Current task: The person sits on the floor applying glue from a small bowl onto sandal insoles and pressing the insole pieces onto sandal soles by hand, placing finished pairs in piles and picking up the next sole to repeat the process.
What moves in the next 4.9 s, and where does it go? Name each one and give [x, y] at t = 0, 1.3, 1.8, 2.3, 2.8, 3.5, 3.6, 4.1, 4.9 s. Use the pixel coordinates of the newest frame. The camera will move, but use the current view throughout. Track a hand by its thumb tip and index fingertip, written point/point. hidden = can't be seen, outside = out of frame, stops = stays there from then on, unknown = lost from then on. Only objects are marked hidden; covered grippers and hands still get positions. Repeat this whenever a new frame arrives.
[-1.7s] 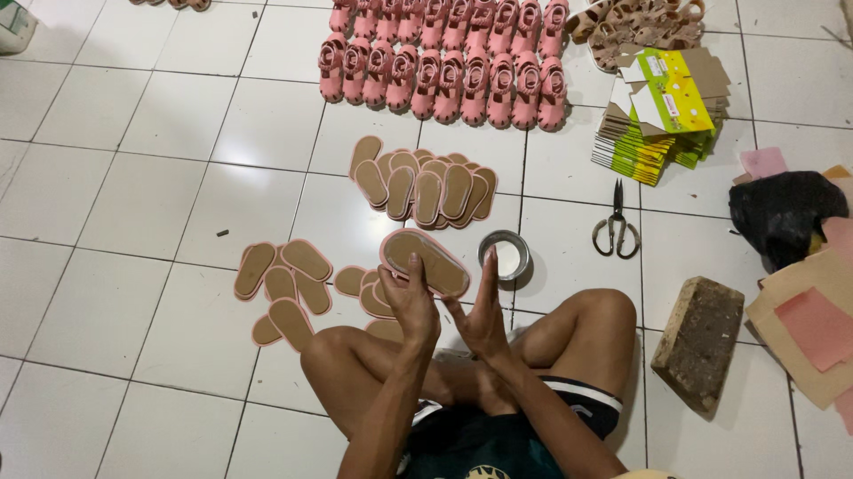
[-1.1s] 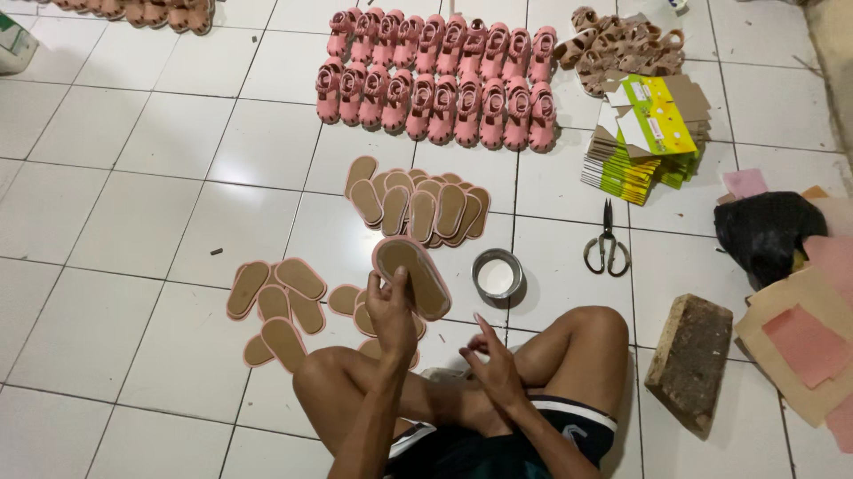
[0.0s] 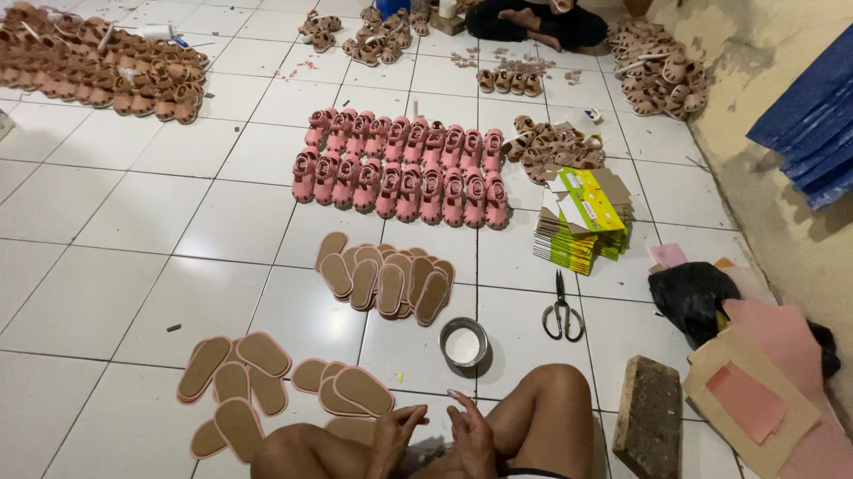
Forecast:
brown insole with pink rim: [363, 391] [363, 391] [363, 391] [382, 375] [394, 392] [419, 381] [416, 377] [421, 374] [396, 362]
left hand: [432, 396]/[433, 396] [331, 360]/[317, 361] [371, 384]/[329, 361] [404, 386]/[369, 345] [405, 393]/[394, 375] [415, 395]/[415, 376] [411, 388]/[410, 368] [414, 386]/[415, 366] [401, 367]/[393, 366]
right hand: [439, 390]/[442, 368] [509, 362]/[512, 340] [478, 388]/[488, 364] [450, 364]/[472, 332] [441, 358]/[459, 337] [488, 393]/[440, 370] [484, 422]/[436, 393] [480, 405]/[437, 367] [463, 424]/[436, 377]

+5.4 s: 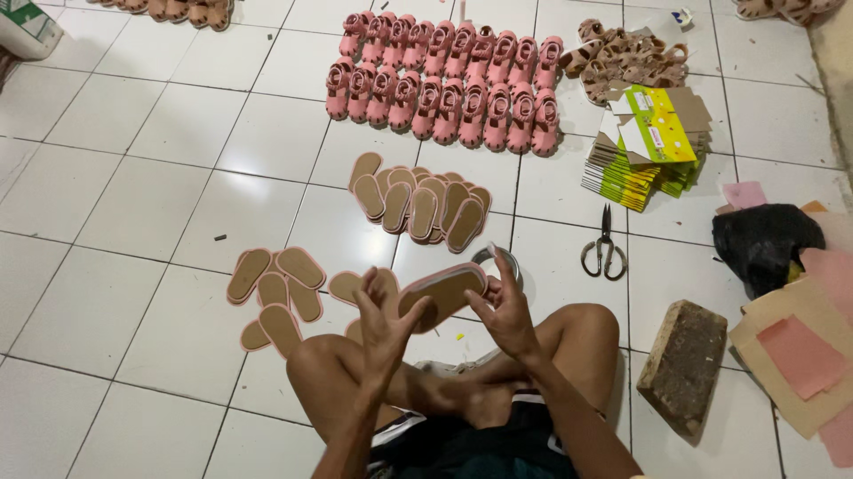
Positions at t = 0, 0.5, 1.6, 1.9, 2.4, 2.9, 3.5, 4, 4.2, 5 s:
brown insole with pink rim: [441, 294] [433, 319] [436, 308] [434, 301] [434, 302] [401, 326] [430, 307] [437, 300] [432, 293] [412, 284]
left hand: [425, 297]/[374, 269] [446, 310]/[443, 294] [444, 295]/[444, 286] [438, 286]/[440, 280] [439, 286]/[440, 286] [406, 328]/[405, 318] [423, 316]/[428, 324] [430, 313]/[438, 306] [429, 304]/[430, 308] [422, 291]/[422, 284]
right hand: [467, 294]/[493, 245] [481, 305]/[470, 278] [467, 304]/[462, 273] [464, 332]/[452, 301] [463, 329]/[453, 299] [465, 278]/[487, 258] [523, 291]/[495, 260] [482, 346]/[454, 311] [487, 355]/[458, 318] [473, 331]/[469, 290]

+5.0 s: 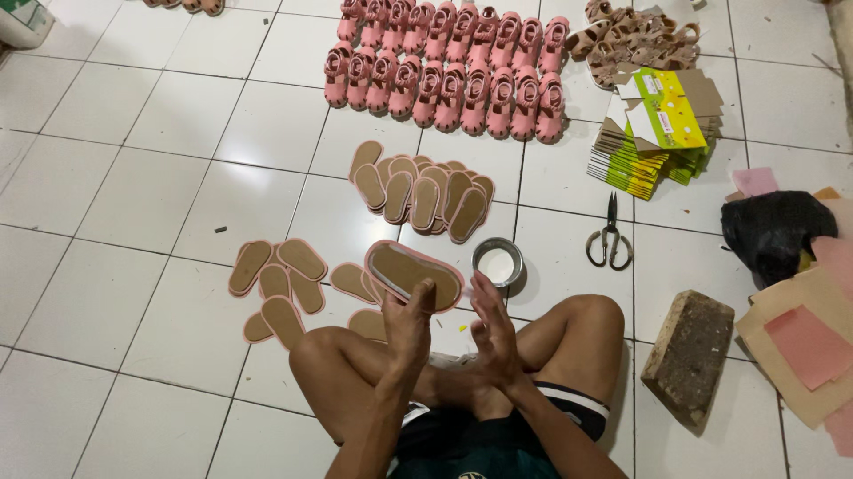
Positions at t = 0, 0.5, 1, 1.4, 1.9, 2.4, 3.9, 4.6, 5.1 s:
brown insole with pink rim: [414, 275] [444, 302] [431, 313] [429, 312] [432, 311] [435, 309] [418, 293] [399, 306] [434, 290]
left hand: [424, 283]/[425, 276] [445, 310]/[429, 257] [444, 304]/[445, 278] [441, 299]/[440, 276] [440, 293]/[438, 272] [436, 287]/[434, 273] [415, 273]/[410, 270] [400, 303]/[398, 294] [431, 294]/[433, 285]
right hand: [476, 323]/[472, 281] [461, 307]/[465, 259] [471, 310]/[457, 277] [474, 310]/[464, 278] [471, 309]/[463, 275] [473, 317]/[469, 277] [472, 348]/[448, 325] [476, 280]/[496, 266] [522, 279]/[478, 259]

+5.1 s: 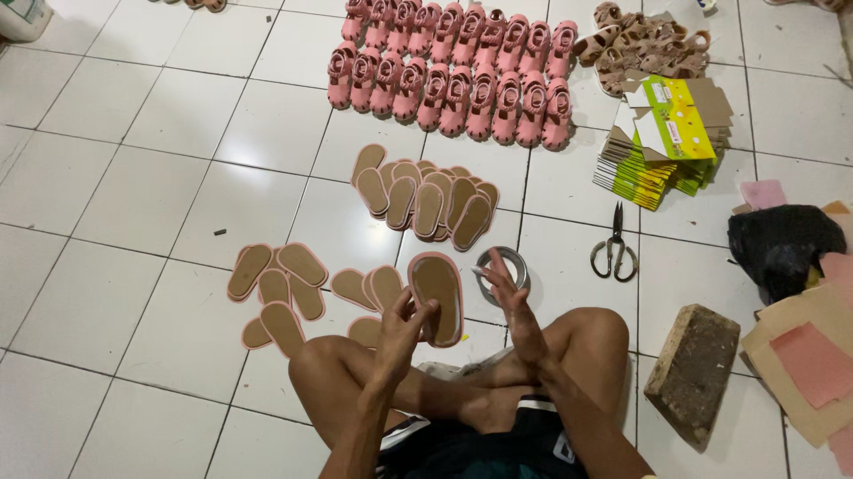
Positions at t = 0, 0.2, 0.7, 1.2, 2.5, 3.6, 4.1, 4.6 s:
brown insole with pink rim: [436, 299] [441, 302] [447, 308] [446, 307] [429, 289] [443, 319] [440, 320] [428, 308]
left hand: [433, 304]/[435, 293] [438, 304]/[440, 291] [444, 307]/[448, 298] [442, 307]/[445, 300] [430, 292]/[428, 281] [446, 324]/[439, 287] [447, 314]/[445, 301] [425, 304]/[423, 293]
right hand: [526, 291]/[481, 268] [516, 290]/[469, 268] [498, 319]/[474, 281] [485, 330]/[465, 281] [464, 352]/[464, 295] [461, 311]/[467, 268] [484, 310]/[471, 282] [472, 309]/[473, 277]

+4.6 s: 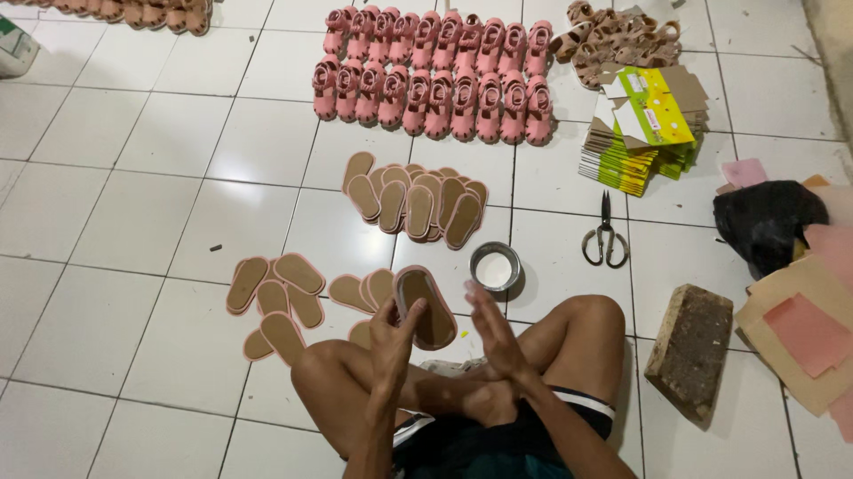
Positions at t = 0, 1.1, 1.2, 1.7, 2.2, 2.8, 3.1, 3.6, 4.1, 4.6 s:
brown insole with pink rim: [425, 307] [412, 326] [413, 319] [416, 311] [429, 315] [449, 314] [457, 320] [458, 318] [456, 315] [444, 305]
left hand: [422, 303]/[420, 293] [407, 316]/[398, 302] [408, 309]/[397, 295] [414, 295]/[414, 285] [431, 301]/[429, 287] [450, 303]/[451, 295] [458, 311]/[459, 300] [460, 309]/[462, 299] [457, 307]/[455, 297] [444, 300]/[443, 292]
right hand: [468, 305]/[468, 274] [485, 288]/[500, 267] [485, 287]/[501, 265] [481, 284]/[497, 270] [477, 285]/[493, 270] [520, 295]/[485, 279] [525, 316]/[484, 282] [520, 318]/[488, 271] [489, 348]/[481, 288] [498, 354]/[474, 305]

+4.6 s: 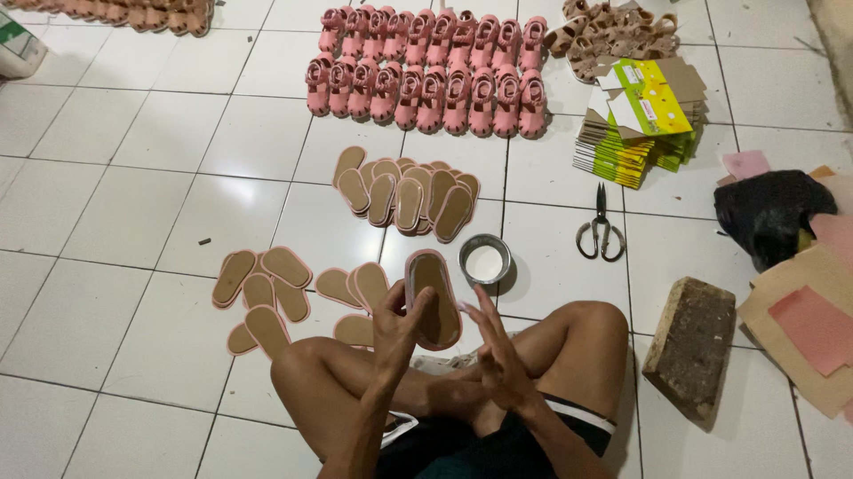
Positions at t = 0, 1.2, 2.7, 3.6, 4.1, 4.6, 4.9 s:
brown insole with pink rim: [432, 298] [440, 282] [427, 195] stops
brown insole with pink rim: [357, 330] [357, 330] [357, 330] [404, 334] [408, 327] [438, 313] [446, 317]
left hand: [430, 291]/[431, 284] [425, 292]/[418, 277] [353, 259]/[341, 259] [390, 334]/[375, 317] [417, 313]/[418, 302] [437, 312]/[442, 306] [442, 316]/[449, 302]
right hand: [484, 346]/[462, 298] [464, 290]/[497, 246] [515, 311]/[509, 296] [465, 299]/[497, 259] [464, 272]/[484, 252] [524, 323]/[485, 291] [515, 329]/[475, 294]

